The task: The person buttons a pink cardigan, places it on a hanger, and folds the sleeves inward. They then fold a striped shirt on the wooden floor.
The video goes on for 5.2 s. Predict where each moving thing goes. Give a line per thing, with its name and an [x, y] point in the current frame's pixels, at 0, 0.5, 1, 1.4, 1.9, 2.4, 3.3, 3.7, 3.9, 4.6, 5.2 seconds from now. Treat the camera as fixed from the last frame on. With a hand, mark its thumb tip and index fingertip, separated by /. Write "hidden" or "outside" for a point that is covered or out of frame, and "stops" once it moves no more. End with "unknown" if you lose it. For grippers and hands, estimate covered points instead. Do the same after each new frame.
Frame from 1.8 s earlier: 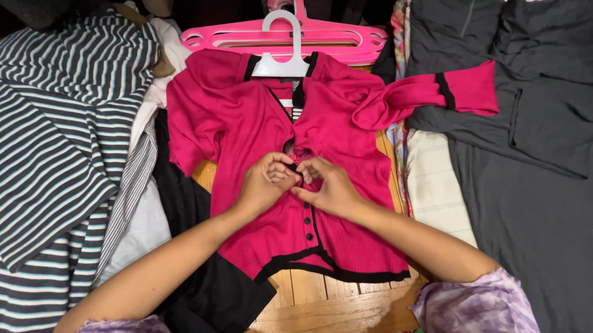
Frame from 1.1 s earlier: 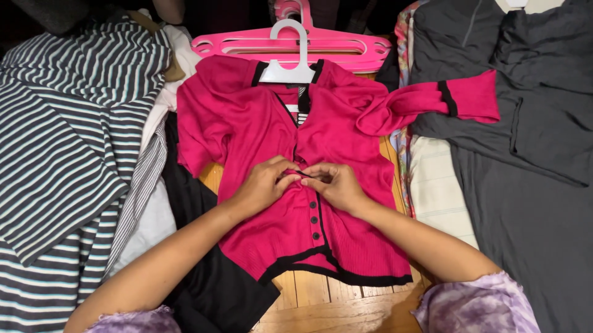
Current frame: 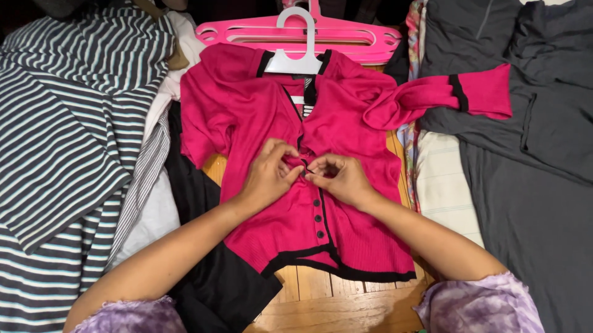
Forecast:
left hand: [298, 168]/[296, 154] [306, 178]/[309, 172] [307, 185]/[311, 174] [308, 190]/[311, 182] [319, 220]/[318, 206] [298, 163]/[305, 154] [297, 155]/[299, 144] [301, 146]/[307, 141] [306, 152]/[305, 137] [303, 148]/[309, 134] [311, 146]/[311, 132]
right hand: [309, 179]/[309, 168] [316, 179]/[316, 165] [313, 180]/[315, 169] [315, 186]/[314, 171] [322, 191]/[319, 190] [317, 166]/[317, 162] [315, 157]/[312, 151] [315, 156]/[312, 147] [316, 154]/[312, 146] [316, 150]/[314, 142] [320, 140]/[320, 136]

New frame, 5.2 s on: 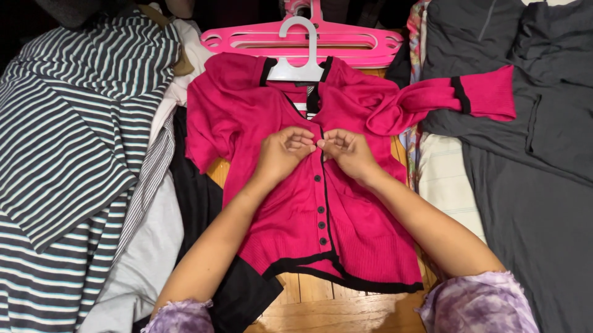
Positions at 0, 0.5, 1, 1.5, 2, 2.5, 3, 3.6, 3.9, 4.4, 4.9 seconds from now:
left hand: [311, 150]/[311, 136] [312, 151]/[315, 125] [307, 154]/[312, 141] [308, 158]/[311, 147] [309, 155]/[313, 145] [301, 153]/[295, 147] [287, 138]/[284, 133] [281, 132]/[289, 127] [292, 135]/[291, 125] [292, 133]/[291, 123] [303, 134]/[301, 122]
right hand: [321, 144]/[320, 139] [323, 148]/[319, 141] [312, 160]/[313, 146] [318, 157]/[316, 150] [319, 155]/[317, 147] [293, 195]/[291, 192] [318, 123]/[311, 116] [324, 140]/[316, 135] [321, 138]/[317, 136] [312, 132]/[311, 126] [309, 134]/[309, 127]

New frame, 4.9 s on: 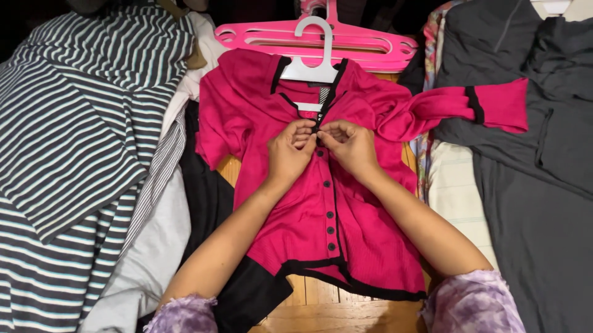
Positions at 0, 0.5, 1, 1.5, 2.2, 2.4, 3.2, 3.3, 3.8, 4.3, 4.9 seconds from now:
left hand: [314, 136]/[313, 124] [313, 135]/[309, 123] [314, 135]/[312, 123] [312, 139]/[313, 125] [316, 133]/[319, 127] [315, 134]/[318, 127] [318, 137]/[315, 123] [318, 137]/[315, 123] [300, 138]/[303, 130] [220, 123]/[216, 123] [260, 125]/[261, 123]
right hand: [320, 136]/[320, 129] [319, 141]/[315, 128] [319, 138]/[317, 131] [318, 143]/[316, 131] [322, 139]/[321, 127] [321, 139]/[320, 128] [323, 137]/[321, 131] [326, 137]/[322, 132] [319, 153]/[316, 147] [377, 140]/[395, 134] [390, 141]/[408, 117]

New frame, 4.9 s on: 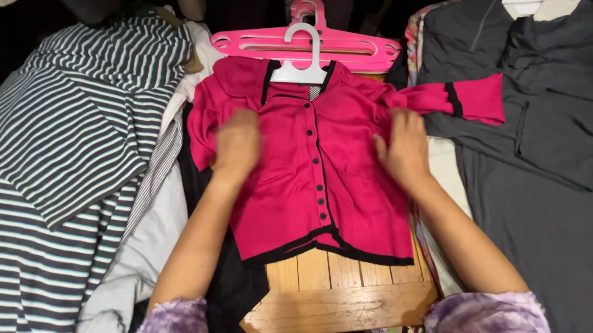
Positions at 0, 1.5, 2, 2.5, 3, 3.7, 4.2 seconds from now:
pink cardigan with black trim: [313, 154] [306, 208] [308, 206] [308, 203] [306, 181] [311, 195] [320, 191]
white plastic hanger: [304, 72] [306, 100] [299, 95] [292, 85] [268, 69] [286, 76] [286, 76]
left hand: [251, 124]/[252, 122] [279, 254]/[279, 254] [339, 112]/[346, 98] [362, 100]/[350, 89] [339, 51]/[319, 62] [422, 97]/[415, 85] [447, 76]/[447, 72]
right hand: [375, 137]/[390, 113] [338, 268]/[346, 263] [468, 109]/[469, 87] [469, 100]/[484, 96] outside [567, 163]/[585, 159] outside

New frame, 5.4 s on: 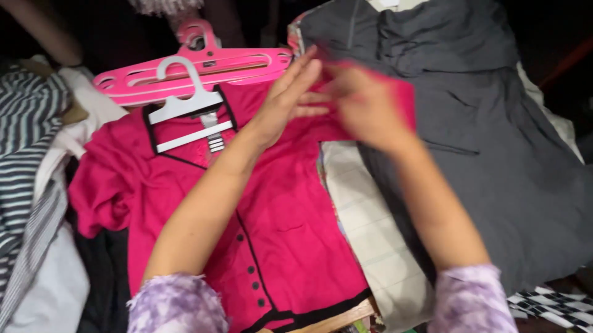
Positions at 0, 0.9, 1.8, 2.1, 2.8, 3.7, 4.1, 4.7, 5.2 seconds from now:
pink cardigan with black trim: [236, 215] [235, 214] [234, 197] [242, 194] [227, 194] [228, 195] [234, 195] [240, 194] [228, 191]
white plastic hanger: [190, 104] [183, 103] [202, 62] [193, 72] [186, 84] [186, 84] [182, 84] [195, 83] [158, 75]
left hand: [314, 69]/[317, 48] [181, 146]/[177, 134] [85, 140]/[80, 141] [93, 142]/[63, 120] [129, 163]/[142, 156] [208, 152]/[207, 121] [164, 117]/[160, 101] [145, 104]/[134, 98] [122, 74]/[123, 73]
right hand: [347, 102]/[326, 87] [246, 143]/[244, 139] [226, 103]/[222, 93] [223, 109]/[220, 97] [311, 108]/[309, 102] [276, 135]/[272, 126] [231, 99]/[225, 84] [256, 74]/[254, 66] [186, 82]/[177, 75]

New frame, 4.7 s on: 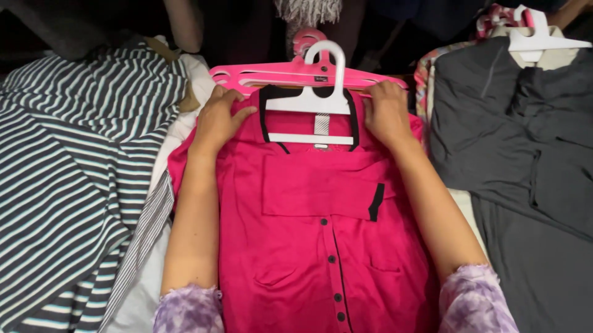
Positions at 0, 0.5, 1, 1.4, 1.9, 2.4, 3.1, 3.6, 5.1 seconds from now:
pink cardigan with black trim: [322, 222] [318, 219] [320, 207] [320, 212] [320, 218] [318, 215] [318, 219] [316, 225] [317, 226]
white plastic hanger: [315, 103] [289, 89] [300, 80] [307, 87] stops
left hand: [253, 110]/[242, 102] [251, 81]/[250, 79] [232, 102]/[220, 84] [215, 133]/[197, 126] [176, 134]/[178, 134] [222, 182]/[227, 184] [193, 160]/[204, 168] [182, 152]/[198, 137] [165, 151]/[126, 101]
right hand: [365, 102]/[366, 94] [299, 97]/[292, 89] [321, 97]/[306, 78] [254, 162]/[249, 148] [207, 195]/[208, 177] [264, 127]/[254, 125] [225, 198]/[222, 190] [212, 229]/[215, 218] [259, 171]/[250, 157]

